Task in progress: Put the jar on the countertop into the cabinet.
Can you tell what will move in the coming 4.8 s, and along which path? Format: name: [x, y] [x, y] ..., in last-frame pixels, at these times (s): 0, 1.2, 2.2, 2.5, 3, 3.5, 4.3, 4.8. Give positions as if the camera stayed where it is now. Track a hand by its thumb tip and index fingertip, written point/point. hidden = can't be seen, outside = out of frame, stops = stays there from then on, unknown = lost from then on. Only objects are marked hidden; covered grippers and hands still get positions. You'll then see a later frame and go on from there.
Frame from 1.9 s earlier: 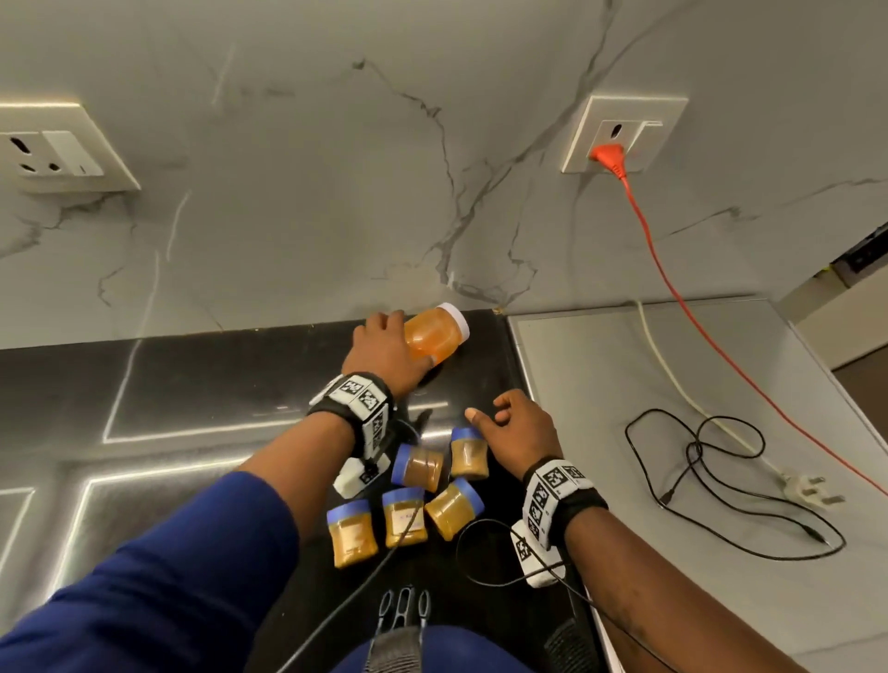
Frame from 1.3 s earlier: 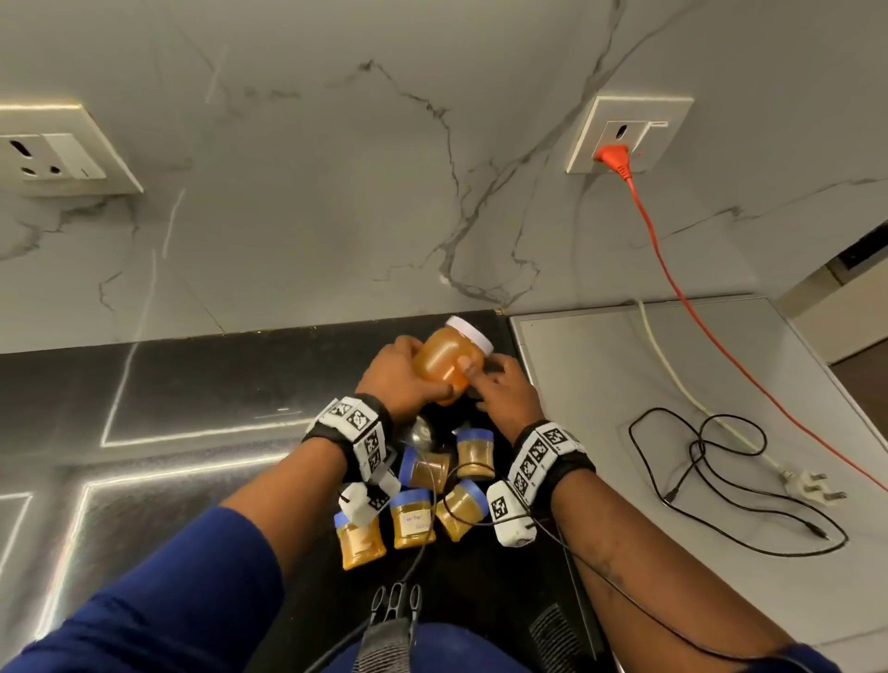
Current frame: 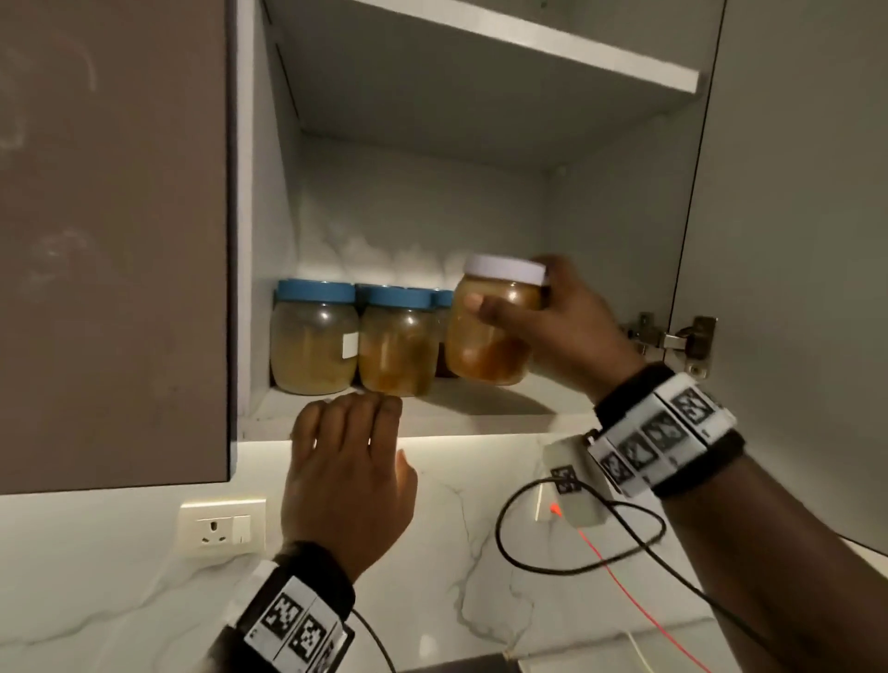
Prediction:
large white-lidded jar of orange powder: [494, 321] hidden hidden [465, 330] stops
small blue-lidded spice jar: outside outside outside outside [522, 375] [544, 378] hidden hidden
small blue-lidded spice jar: outside outside outside outside [626, 374] [552, 362] [567, 364] [559, 361]
left hand: [392, 464]/[378, 410] [404, 657]/[388, 554] outside outside [551, 391]/[514, 339] [551, 388]/[532, 367] [552, 369]/[543, 349] [548, 370]/[539, 356]
right hand: [478, 303]/[518, 266] outside outside outside [609, 394]/[639, 341] [548, 373]/[566, 349] [577, 369]/[581, 343] [562, 380]/[572, 353]

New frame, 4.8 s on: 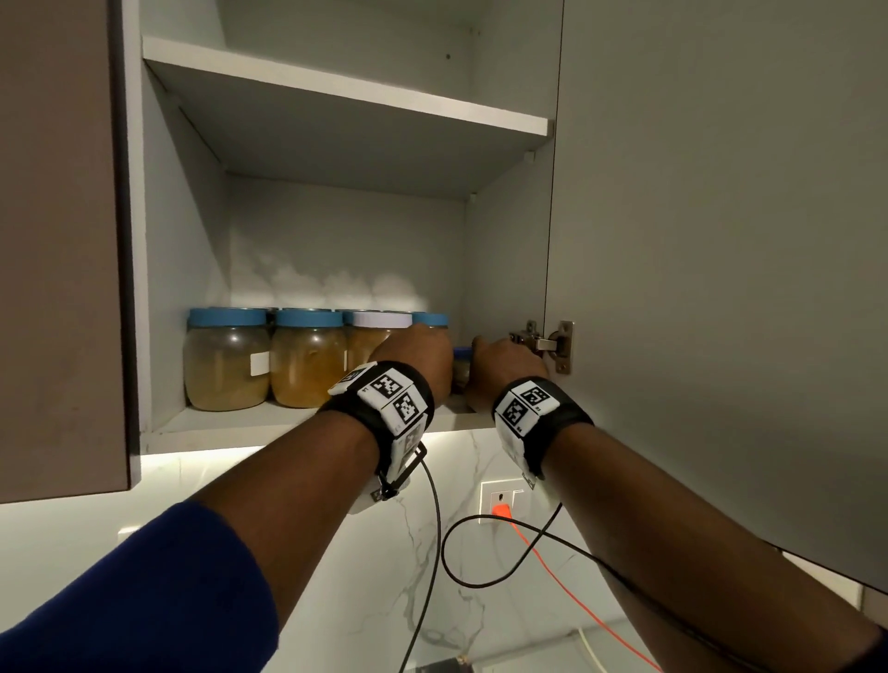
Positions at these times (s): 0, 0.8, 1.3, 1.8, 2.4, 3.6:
small blue-lidded jar with white label: outside outside outside outside outside [445, 378]
small blue-lidded jar of tan spice: outside outside outside outside outside [482, 378]
left hand: [442, 376]/[437, 364] outside outside outside outside [448, 384]/[432, 370]
right hand: [463, 385]/[476, 360] outside outside outside outside [473, 389]/[487, 361]

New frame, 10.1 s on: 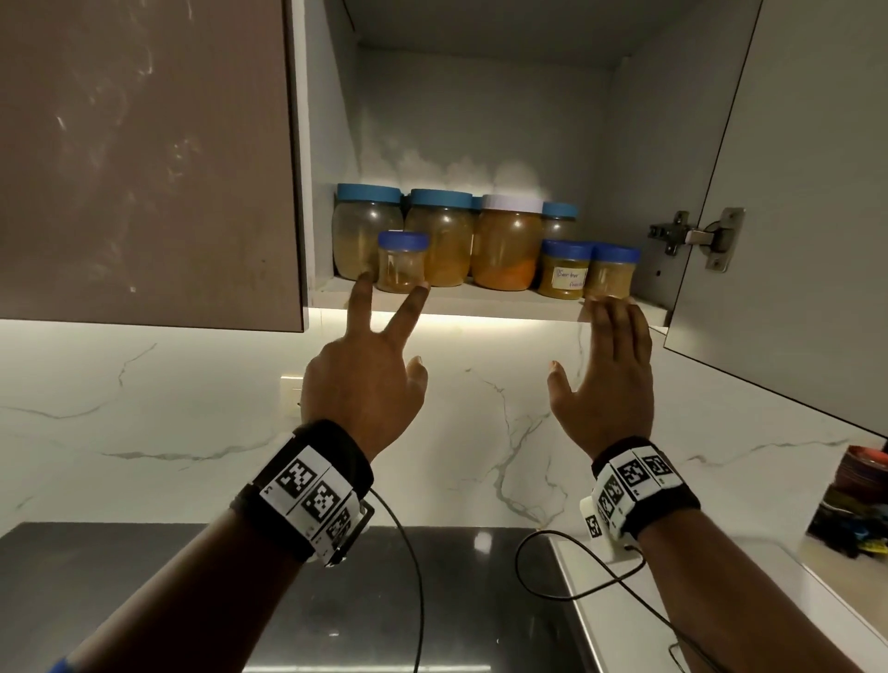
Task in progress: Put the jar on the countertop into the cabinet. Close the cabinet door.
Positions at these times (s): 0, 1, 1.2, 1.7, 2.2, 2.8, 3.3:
brown cabinet door: [798, 208] outside outside outside outside [603, 52] [591, 115]
left hand: [427, 356]/[420, 283] [778, 666]/[773, 565] outside unknown
right hand: [557, 363]/[601, 305] outside outside unknown

